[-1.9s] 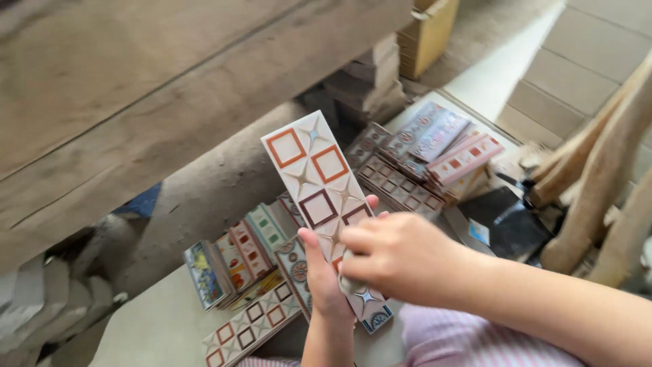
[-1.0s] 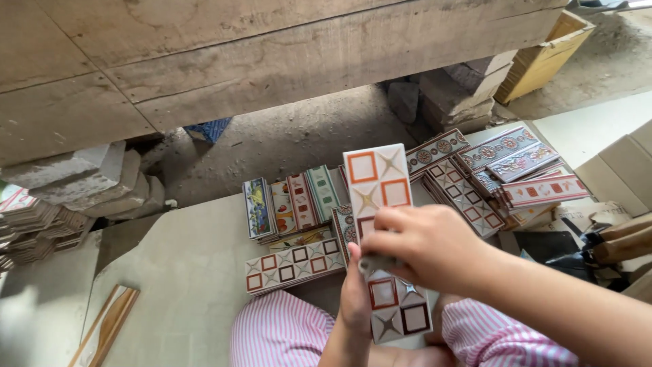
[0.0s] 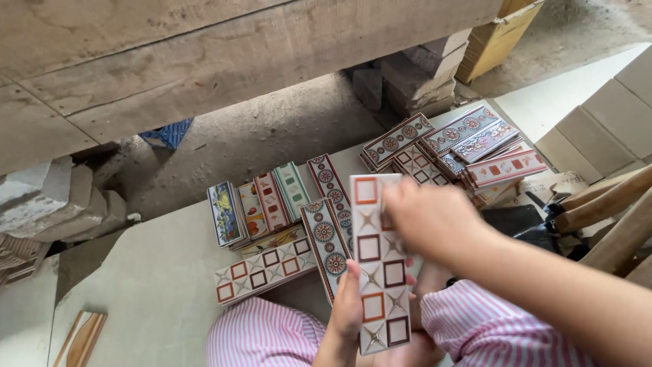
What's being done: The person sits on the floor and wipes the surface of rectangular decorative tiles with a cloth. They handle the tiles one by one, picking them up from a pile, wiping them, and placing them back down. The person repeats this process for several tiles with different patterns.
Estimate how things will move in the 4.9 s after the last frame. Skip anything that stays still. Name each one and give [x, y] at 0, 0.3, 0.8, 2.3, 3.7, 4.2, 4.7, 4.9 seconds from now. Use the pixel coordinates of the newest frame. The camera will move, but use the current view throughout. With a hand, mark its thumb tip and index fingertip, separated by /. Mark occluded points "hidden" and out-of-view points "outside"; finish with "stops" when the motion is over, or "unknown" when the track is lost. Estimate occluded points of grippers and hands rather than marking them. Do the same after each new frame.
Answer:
grey-brown wiping cloth: [389, 221] [393, 257] [373, 273] [344, 301] [358, 300] stops
white tile with squares and stars: [381, 263] [377, 261] [374, 268] [258, 266] [264, 265] [262, 265] stops
left hand: [351, 261]/[390, 248] [343, 257]/[371, 244] [342, 265]/[368, 255] [282, 274]/[269, 268] [277, 278]/[276, 244] [272, 277]/[272, 243] stops
right hand: [398, 218]/[399, 209] [382, 233]/[381, 226] [356, 248]/[368, 240] [318, 289]/[316, 255] [324, 286]/[326, 266] [325, 287]/[328, 270] [325, 286]/[329, 272] [325, 287]/[331, 275]

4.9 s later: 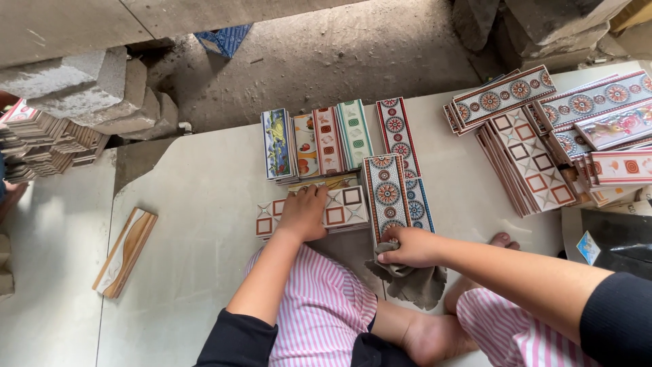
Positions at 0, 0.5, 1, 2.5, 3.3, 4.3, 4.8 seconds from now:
grey-brown wiping cloth: [412, 279] [365, 257] [333, 242] [331, 238] hidden [325, 226] [326, 227]
white tile with squares and stars: [311, 212] [280, 202] [198, 230] [231, 237] stops
left hand: [319, 226]/[323, 191] [293, 219]/[294, 182] [214, 244]/[212, 212] [235, 254]/[244, 218] [302, 221]/[312, 197] [220, 256]/[227, 223] [219, 248]/[229, 220]
right hand: [379, 257]/[384, 243] [344, 239]/[341, 220] [335, 240]/[319, 196] [335, 237]/[326, 201] [332, 231]/[322, 195] [333, 237]/[328, 201] [334, 239]/[328, 201]

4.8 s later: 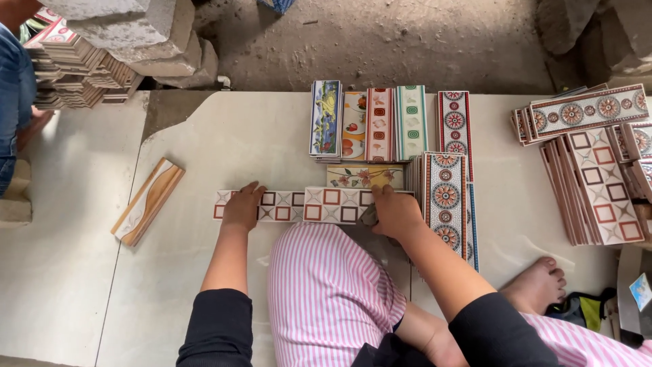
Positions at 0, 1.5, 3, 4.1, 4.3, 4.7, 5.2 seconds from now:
grey-brown wiping cloth: [370, 216] outside [575, 271] [438, 241] [495, 154] [511, 166] [487, 193]
white tile with squares and stars: [603, 186] [641, 188] [546, 199] [449, 191] [477, 217] [489, 233] [492, 240]
left hand: [248, 215]/[262, 188] [356, 223]/[362, 176] [559, 239]/[567, 246] [423, 204]/[463, 213] [447, 203]/[503, 216] [464, 218]/[517, 255] [487, 239]/[521, 269]
right hand: [377, 230]/[377, 189] [649, 221]/outside [576, 275]/[601, 243] [455, 258]/[451, 258] [480, 184]/[505, 181] [510, 203]/[526, 208] [489, 228]/[508, 208]

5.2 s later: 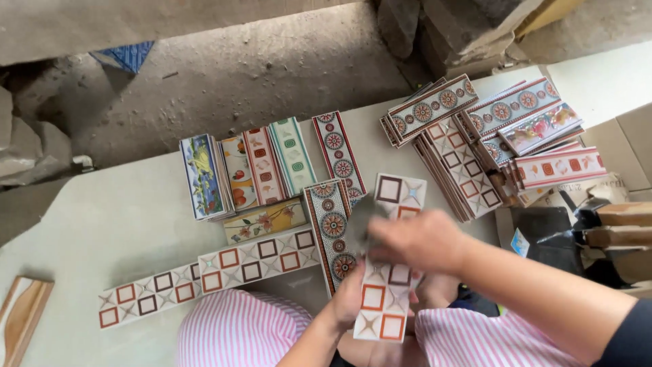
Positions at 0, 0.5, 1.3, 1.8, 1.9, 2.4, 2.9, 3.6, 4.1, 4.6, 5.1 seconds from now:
grey-brown wiping cloth: [363, 222] [371, 212] [424, 187] [390, 188] [362, 267] [375, 211] [380, 259] [330, 324] [299, 330] [273, 274] [278, 281]
white tile with squares and stars: [390, 257] [391, 260] [422, 281] [390, 231] [371, 221] [379, 246] [355, 235] [167, 296] [137, 311] [157, 300] [162, 293]
left hand: [377, 267]/[414, 283] [365, 261]/[413, 275] [397, 278]/[438, 284] [350, 233]/[403, 230] [334, 227]/[388, 220] [343, 245]/[392, 247] [319, 245]/[367, 228] [174, 290]/[173, 282] [154, 306]/[126, 318] [162, 297]/[151, 307] [175, 284]/[160, 311]
right hand: [374, 256]/[384, 232] [383, 242]/[365, 234] [419, 176]/[429, 183] [392, 206]/[399, 181] [382, 262]/[372, 256] [387, 226]/[375, 213] [396, 265]/[373, 255] [276, 319]/[286, 292] [240, 328]/[252, 314] [212, 283]/[207, 270] [223, 288]/[210, 277]

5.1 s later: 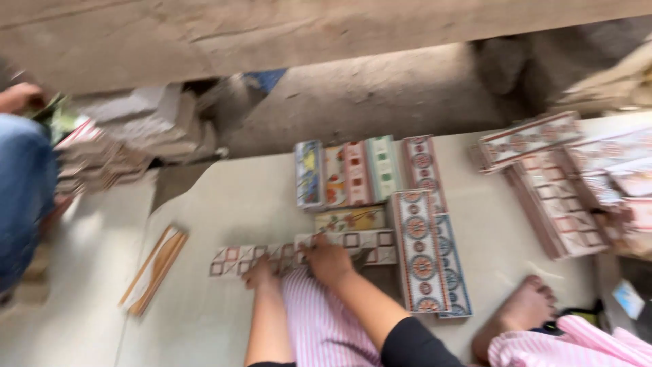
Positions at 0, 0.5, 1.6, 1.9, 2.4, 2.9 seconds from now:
grey-brown wiping cloth: [354, 263] [357, 259] [457, 305] [440, 290] [443, 285] [422, 280]
stack of tiles with orange and blue medallions: [420, 251] [420, 251] [417, 243] [415, 241] [418, 242] [407, 238]
left hand: [264, 255]/[248, 275] [275, 260]/[239, 280] [416, 257]/[391, 235] [414, 257]/[392, 234] [411, 259]/[392, 233] [394, 256]/[381, 240]
right hand: [311, 256]/[302, 246] [315, 256]/[301, 244] [428, 262]/[440, 252] [422, 248]/[429, 247] [421, 248]/[437, 253] [408, 243]/[416, 248]

